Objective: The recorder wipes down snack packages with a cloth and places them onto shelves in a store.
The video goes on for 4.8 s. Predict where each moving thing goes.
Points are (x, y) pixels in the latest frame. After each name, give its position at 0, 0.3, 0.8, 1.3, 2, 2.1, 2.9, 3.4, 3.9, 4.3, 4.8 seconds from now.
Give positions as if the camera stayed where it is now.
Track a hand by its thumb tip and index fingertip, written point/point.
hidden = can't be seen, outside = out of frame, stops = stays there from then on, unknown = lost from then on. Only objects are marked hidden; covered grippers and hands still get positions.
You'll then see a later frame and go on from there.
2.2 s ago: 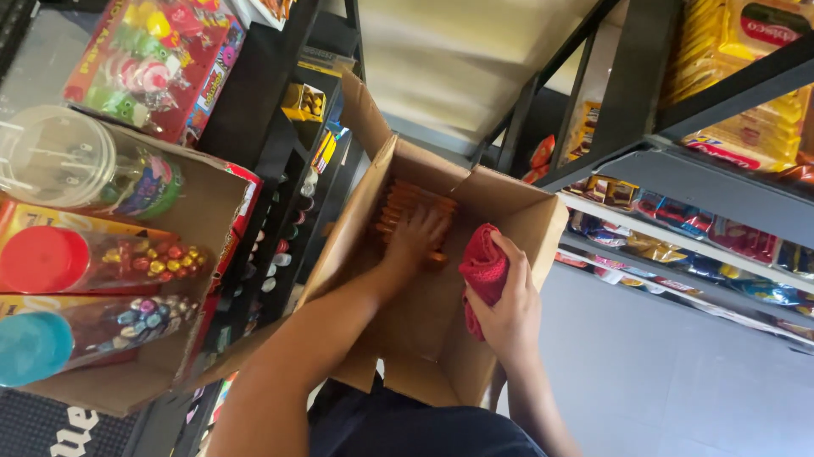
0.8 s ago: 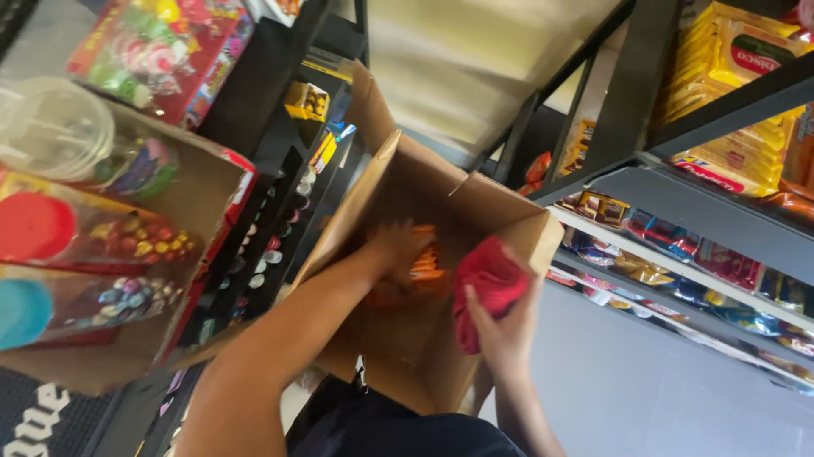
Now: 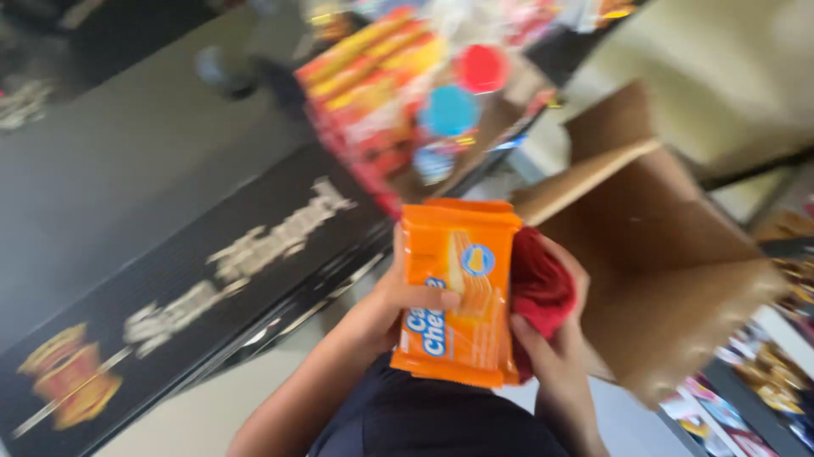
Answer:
red cloth: (542, 289) (311, 257) (278, 239) (361, 213) (380, 240) (380, 303) (391, 175) (451, 236) (386, 156) (439, 215) (553, 197)
orange Cal Cheese pack: (455, 292) (88, 347) (88, 317) (99, 325) outside hidden (316, 343) (276, 419) (351, 281) (385, 289) (368, 222)
stack of orange Cal Cheese packs: (459, 294) (138, 335) (124, 313) (182, 319) stops
left hand: (453, 305)/(460, 238) (230, 277)/(207, 216) (228, 247)/(146, 217) (242, 251)/(183, 233) (360, 296)/(335, 200) (334, 296)/(300, 195) (405, 268)/(367, 219) (431, 287)/(356, 185) (439, 268)/(380, 182) (426, 283)/(386, 208) (423, 235)/(405, 176)
right hand: (510, 316)/(547, 248) (285, 284)/(293, 207) (255, 244)/(247, 199) (355, 220)/(349, 162) (394, 300)/(382, 204) (391, 350)/(382, 270) (392, 190)/(381, 137) (438, 284)/(444, 179) (446, 192)/(396, 169) (460, 248)/(443, 173) (592, 193)/(569, 154)

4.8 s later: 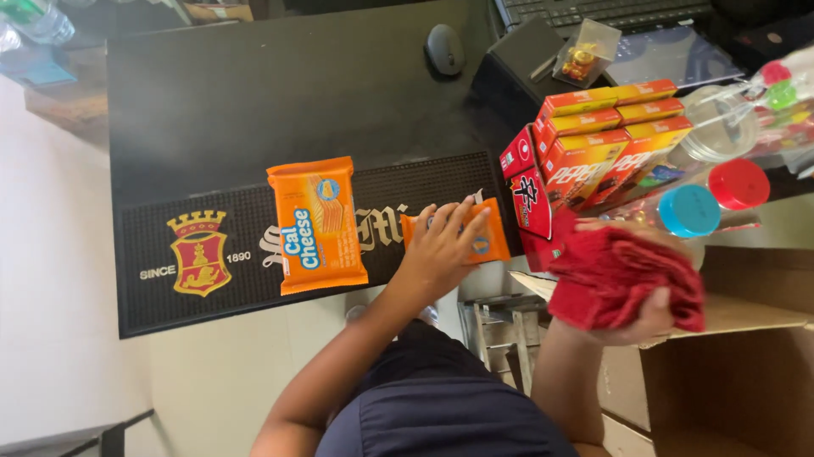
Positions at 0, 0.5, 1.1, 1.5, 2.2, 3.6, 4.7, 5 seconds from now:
red cloth: (623, 279) (559, 228) (492, 209) (451, 246) (529, 199) (545, 251) (502, 223) (491, 242)
orange Cal Cheese pack: (458, 234) (505, 302) (505, 302) (505, 302) (505, 302) (505, 302) hidden hidden
orange Cal Cheese pack: (317, 225) (317, 225) (359, 230) (387, 263) (471, 296) (491, 287) (533, 284) (533, 284)
orange Cal Cheese pack: hidden hidden (366, 251) (366, 251) (366, 251) (366, 251) (389, 226) (385, 237)
left hand: (478, 269)/(486, 210) (387, 224)/(353, 188) (378, 227)/(364, 209) (405, 276)/(422, 180) (476, 300)/(475, 219) (492, 313)/(506, 257) (385, 217)/(349, 191) (397, 223)/(381, 198)
right hand: (664, 290)/(653, 246) (593, 238)/(587, 193) (505, 229)/(509, 174) (449, 262)/(461, 169) (538, 208)/(539, 181) (550, 241)/(535, 231) (537, 236)/(516, 198) (506, 276)/(504, 196)

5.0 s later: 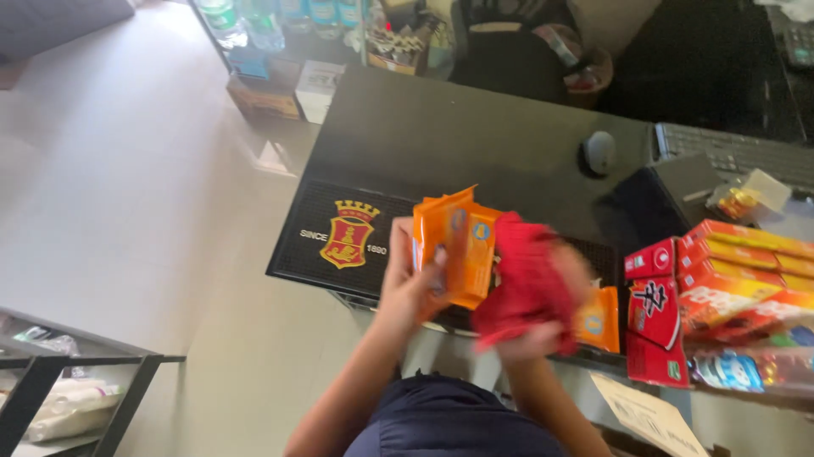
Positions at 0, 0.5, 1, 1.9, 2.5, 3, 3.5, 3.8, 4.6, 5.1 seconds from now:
red cloth: (528, 282) (520, 260) (524, 251) (533, 345) (542, 370) (640, 377) (574, 312) (539, 296) (459, 284) (514, 287)
orange Cal Cheese pack: (441, 248) (445, 296) (453, 299) (581, 268) (588, 295) (512, 286) (542, 369) stops
orange Cal Cheese pack: (474, 254) (474, 254) (474, 254) (474, 254) (474, 254) (474, 254) (402, 275) (424, 288) (412, 422) (491, 431)
left hand: (444, 255)/(433, 233) (458, 325)/(482, 245) (500, 333)/(484, 260) (525, 322)/(523, 236) (568, 362)/(540, 268) (522, 339)/(539, 263) (409, 270)/(370, 233) (424, 272)/(398, 254) (437, 363)/(432, 282) (489, 391)/(478, 292)
right hand: (539, 314)/(544, 244) (517, 303)/(543, 208) (518, 275)/(549, 211) (465, 348)/(533, 300) (534, 371)/(512, 340) (697, 422)/(678, 347) (631, 334)/(608, 285) (588, 316)/(565, 272) (467, 333)/(461, 253) (505, 365)/(521, 288)

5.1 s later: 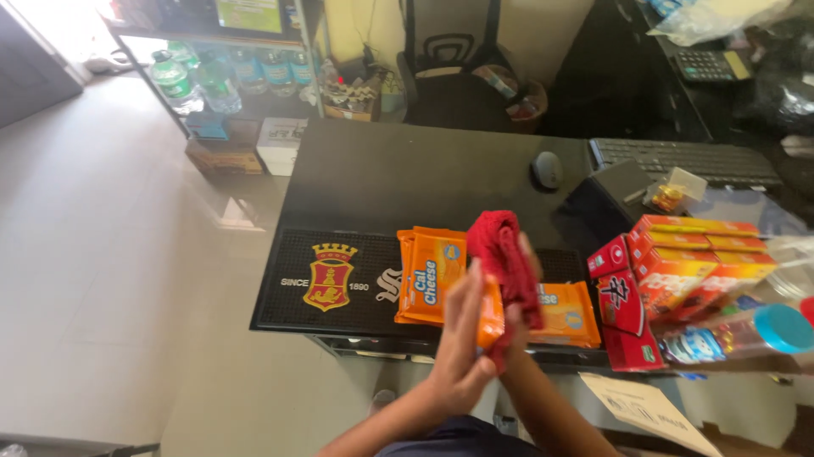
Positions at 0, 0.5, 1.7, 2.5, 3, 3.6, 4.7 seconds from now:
red cloth: (506, 264) (546, 274) (531, 273) (673, 334) (577, 301) (432, 288) (529, 324)
orange Cal Cheese pack: (490, 312) (538, 304) (574, 248) (555, 267) (561, 298) stops
orange Cal Cheese pack: (436, 275) (436, 275) (436, 275) (436, 275) (419, 264) (417, 247) (505, 305)
left hand: (486, 358)/(473, 272) (532, 359)/(525, 290) (547, 343)/(533, 259) (541, 332)/(554, 260) (417, 265)/(375, 233) (382, 262)/(416, 248) (489, 320)/(459, 266)
right hand: (500, 336)/(513, 264) (561, 311)/(553, 280) (532, 327)/(506, 292) (694, 361)/(684, 300) (603, 327)/(600, 280) (418, 316)/(439, 275) (514, 336)/(527, 300)

